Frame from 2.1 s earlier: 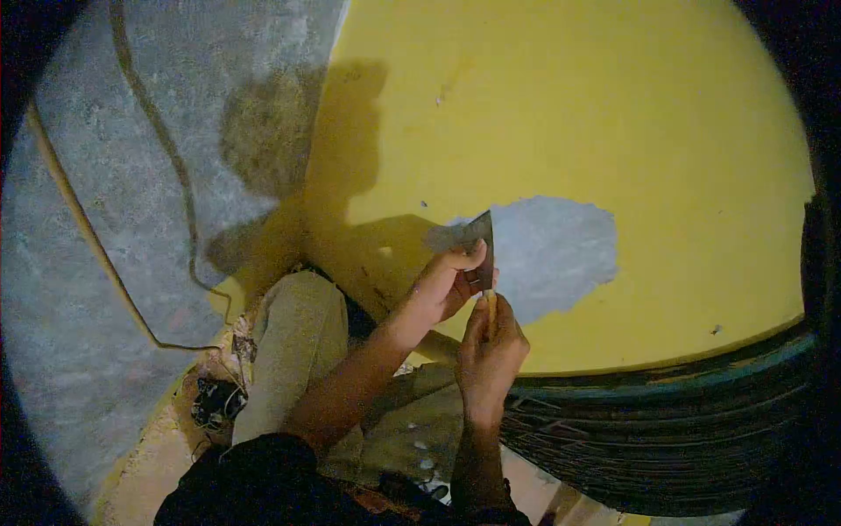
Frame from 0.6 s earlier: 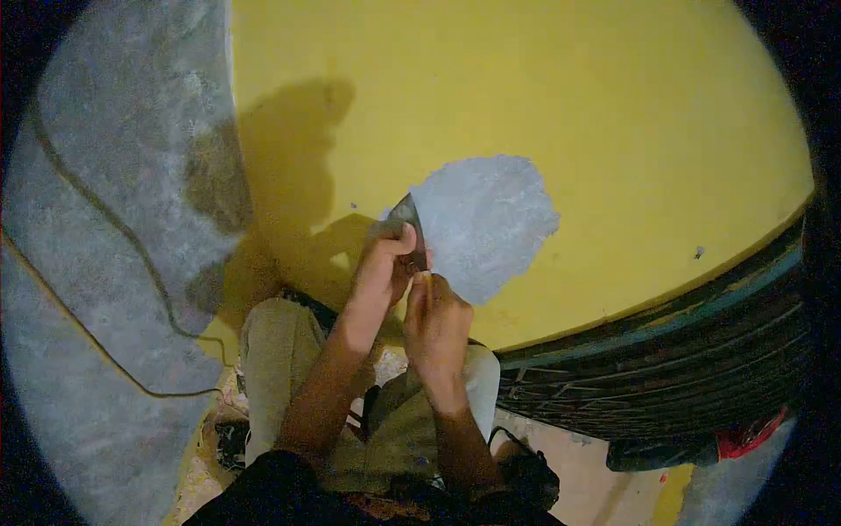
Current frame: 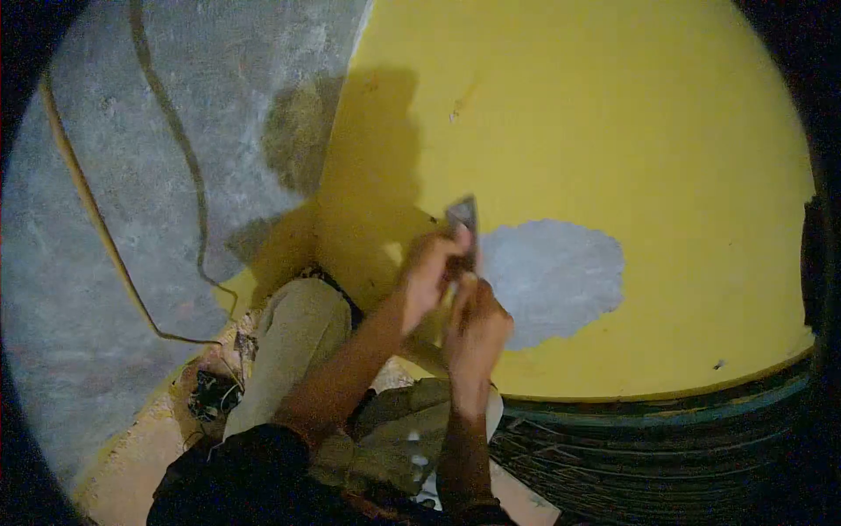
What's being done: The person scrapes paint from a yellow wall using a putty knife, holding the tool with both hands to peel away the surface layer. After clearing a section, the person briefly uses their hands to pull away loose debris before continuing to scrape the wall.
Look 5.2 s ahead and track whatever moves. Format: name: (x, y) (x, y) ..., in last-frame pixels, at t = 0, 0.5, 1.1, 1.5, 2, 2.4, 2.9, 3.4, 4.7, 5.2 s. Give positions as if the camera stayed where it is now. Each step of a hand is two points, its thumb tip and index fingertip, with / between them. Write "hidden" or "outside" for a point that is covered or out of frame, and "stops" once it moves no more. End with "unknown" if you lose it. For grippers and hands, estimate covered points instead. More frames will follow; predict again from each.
putty knife with yellow handle: (467, 258) (438, 279) (447, 299) (442, 296) (443, 294) (444, 291) (422, 276) (456, 300) (458, 281) (485, 299)
left hand: (465, 231)/(473, 248) (429, 255)/(441, 258) (439, 270)/(458, 290) (444, 268)/(455, 291) (441, 263)/(452, 286) (445, 261)/(455, 282) (420, 249)/(431, 271) (452, 273)/(467, 285) (456, 251)/(467, 269) (488, 266)/(491, 284)
right hand: (466, 279)/(465, 290) (438, 313)/(442, 306) (435, 323)/(446, 321) (427, 318)/(433, 321) (436, 310)/(440, 313) (432, 309)/(435, 314) (416, 296)/(422, 288) (449, 326)/(468, 324) (454, 312)/(462, 304) (483, 322)/(483, 322)

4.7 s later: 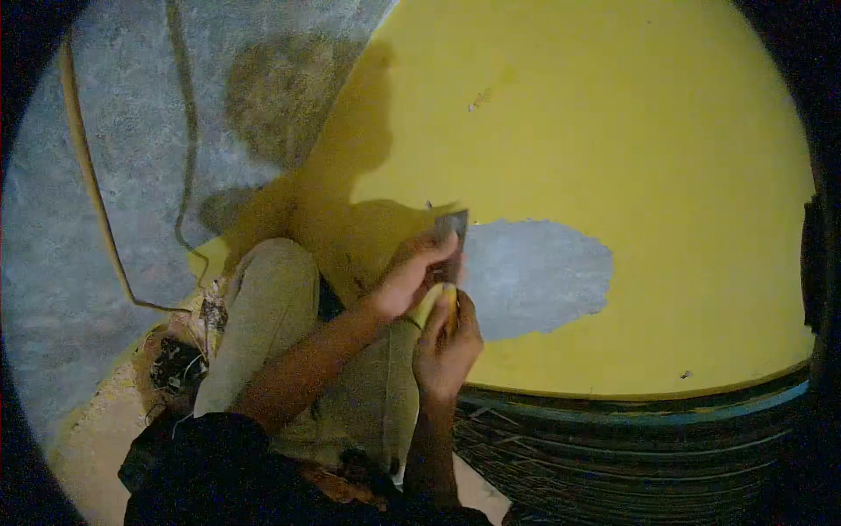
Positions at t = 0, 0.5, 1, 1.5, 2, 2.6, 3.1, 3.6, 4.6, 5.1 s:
putty knife with yellow handle: (451, 268) (475, 288) (455, 254) (481, 291) (473, 282) (475, 277) (456, 272) (479, 287) (442, 249) (462, 284)
left hand: (452, 239)/(459, 257) (480, 256)/(480, 274) (457, 225)/(460, 247) (484, 261)/(483, 277) (478, 252)/(479, 271) (467, 248)/(469, 268) (459, 246)/(458, 258) (473, 257)/(473, 269) (438, 226)/(448, 247) (469, 254)/(466, 272)
right hand: (446, 298)/(453, 290) (474, 310)/(472, 311) (455, 281)/(455, 276) (479, 317)/(479, 316) (470, 303)/(465, 313) (477, 293)/(470, 310) (460, 298)/(461, 293) (467, 317)/(487, 312) (447, 275)/(452, 280) (457, 302)/(456, 312)

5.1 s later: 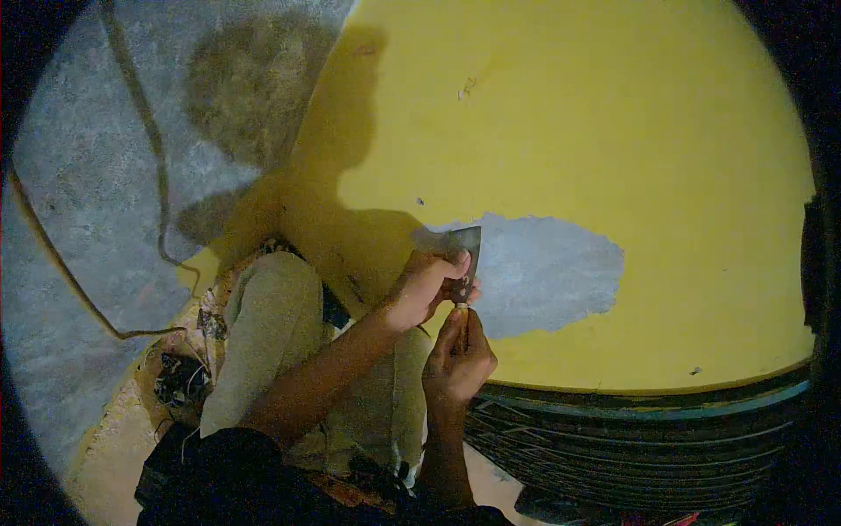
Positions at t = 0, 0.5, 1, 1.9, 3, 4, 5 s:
putty knife with yellow handle: (464, 287) (455, 256) (471, 295) (470, 279) (446, 289) (404, 245) (442, 282)
left hand: (470, 254)/(467, 273) (454, 224)/(458, 248) (473, 258)/(474, 270) (476, 250)/(476, 264) (444, 259)/(451, 276) (400, 216)/(410, 226) (443, 247)/(450, 265)
right hand: (460, 309)/(459, 317) (457, 284)/(456, 280) (474, 329)/(492, 318) (468, 299)/(464, 310) (442, 315)/(449, 315) (402, 275)/(408, 264) (435, 303)/(434, 311)

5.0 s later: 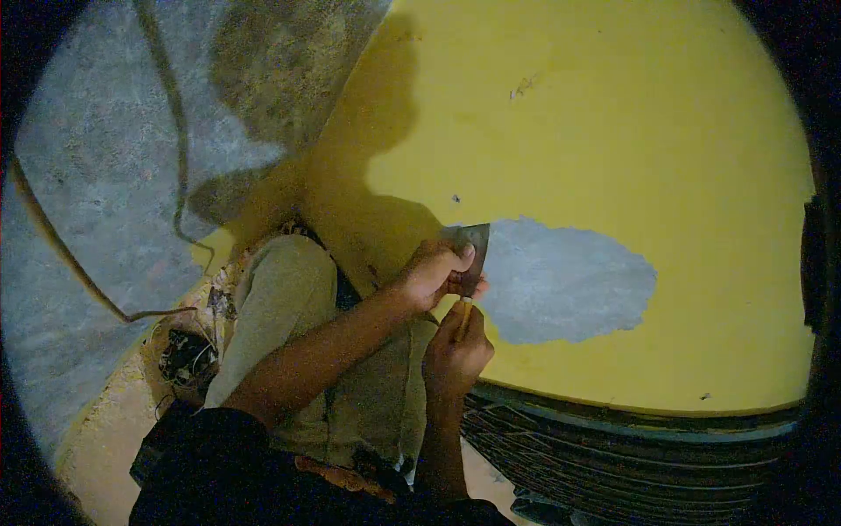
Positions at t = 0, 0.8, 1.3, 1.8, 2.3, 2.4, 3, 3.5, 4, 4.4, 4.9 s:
right hand: (461, 305)/(459, 312) (463, 319)/(476, 313) (457, 311)/(466, 306) (464, 312)/(462, 320) (470, 287)/(463, 298) (464, 296)/(461, 306) (475, 306)/(467, 312) (474, 299)/(469, 304) (471, 303)/(466, 304) (460, 295)/(454, 305) (481, 290)/(473, 303)

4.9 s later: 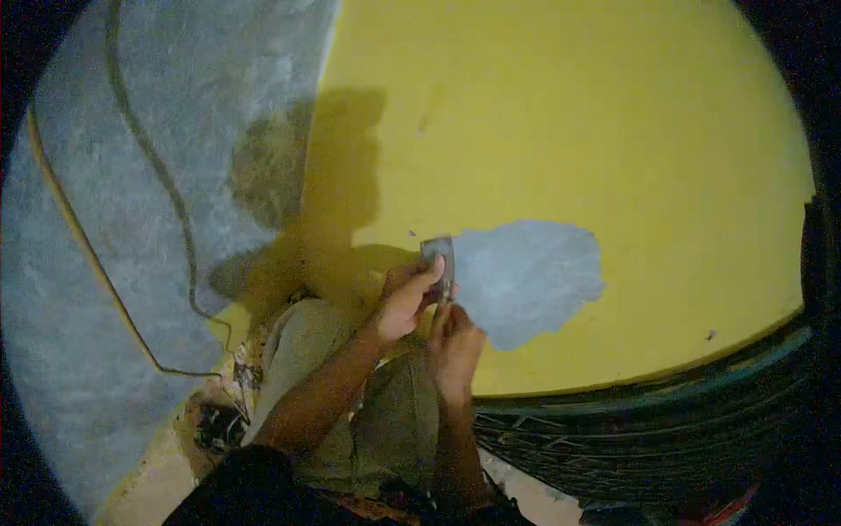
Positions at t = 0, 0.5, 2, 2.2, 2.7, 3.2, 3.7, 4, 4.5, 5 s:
putty knife with yellow handle: (443, 289) (424, 293) (435, 298) (440, 299) (439, 297) (397, 274) (431, 305) stops
left hand: (436, 260)/(444, 279) (402, 257)/(417, 262) (437, 266)/(442, 282) (440, 274)/(444, 285) (440, 267)/(446, 278) (393, 245)/(405, 266) (432, 273)/(438, 294) (433, 270)/(440, 293) (431, 270)/(442, 286) (432, 268)/(436, 286)
right hand: (442, 300)/(441, 315) (425, 316)/(429, 314) (423, 317)/(429, 321) (436, 319)/(438, 324) (432, 320)/(436, 325) (394, 292)/(405, 299) (424, 327)/(436, 321) (425, 323)/(431, 323) (437, 320)/(440, 318) (424, 312)/(426, 318)

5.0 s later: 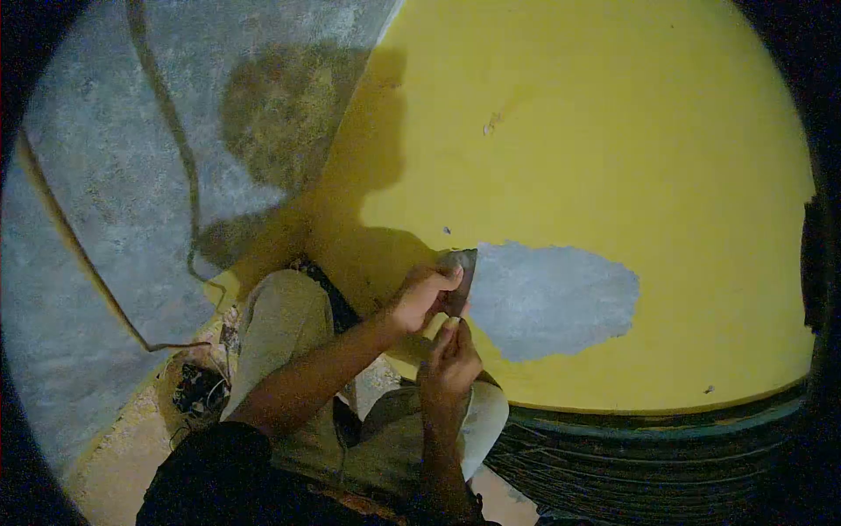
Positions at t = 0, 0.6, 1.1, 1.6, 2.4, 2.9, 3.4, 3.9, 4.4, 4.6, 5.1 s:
putty knife with yellow handle: (456, 304) (448, 305) (465, 303) (479, 305) (462, 300) (476, 309) (470, 298) (463, 304) (475, 301) (471, 300) (476, 311)
left hand: (461, 270)/(461, 289) (443, 269)/(453, 287) (462, 278)/(465, 286) (478, 274)/(485, 293) (450, 265)/(466, 277) (466, 283)/(475, 302) (469, 270)/(472, 291) (457, 267)/(467, 283) (478, 269)/(482, 283) (476, 271)/(479, 285) (475, 278)/(482, 298)
right hand: (451, 319)/(449, 323) (450, 331)/(453, 324) (456, 333)/(471, 323) (483, 331)/(482, 336) (471, 337)/(479, 328) (475, 342)/(486, 336) (466, 327)/(477, 316) (462, 339)/(472, 333) (472, 330)/(475, 333) (467, 329)/(467, 336) (474, 337)/(475, 343)

